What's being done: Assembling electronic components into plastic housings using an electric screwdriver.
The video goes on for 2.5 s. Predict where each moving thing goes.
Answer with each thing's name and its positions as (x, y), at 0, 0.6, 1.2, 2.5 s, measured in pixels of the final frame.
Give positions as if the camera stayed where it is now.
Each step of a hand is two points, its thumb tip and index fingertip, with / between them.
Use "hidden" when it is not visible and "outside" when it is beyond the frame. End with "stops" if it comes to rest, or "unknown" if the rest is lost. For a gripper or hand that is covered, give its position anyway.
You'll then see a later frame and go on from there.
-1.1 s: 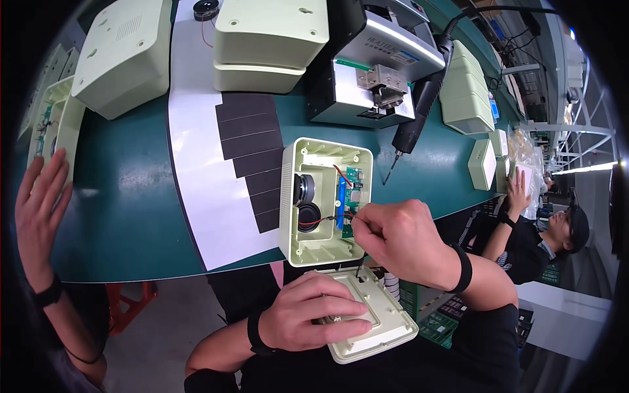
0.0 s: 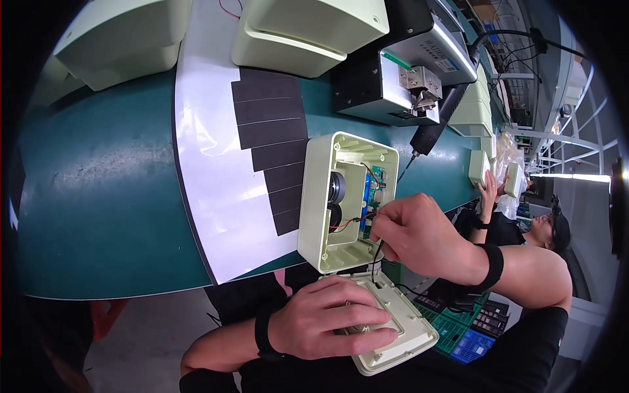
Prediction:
pale green plastic housing lid: (381, 322) (379, 324) (381, 322) (376, 231)
left hand: (371, 337)/(393, 333) (373, 341)/(391, 336) (376, 336)/(391, 332) (377, 186)/(356, 152)
right hand: (378, 227)/(381, 243) (383, 231)/(396, 244) (377, 228)/(387, 238) (386, 300)/(451, 199)

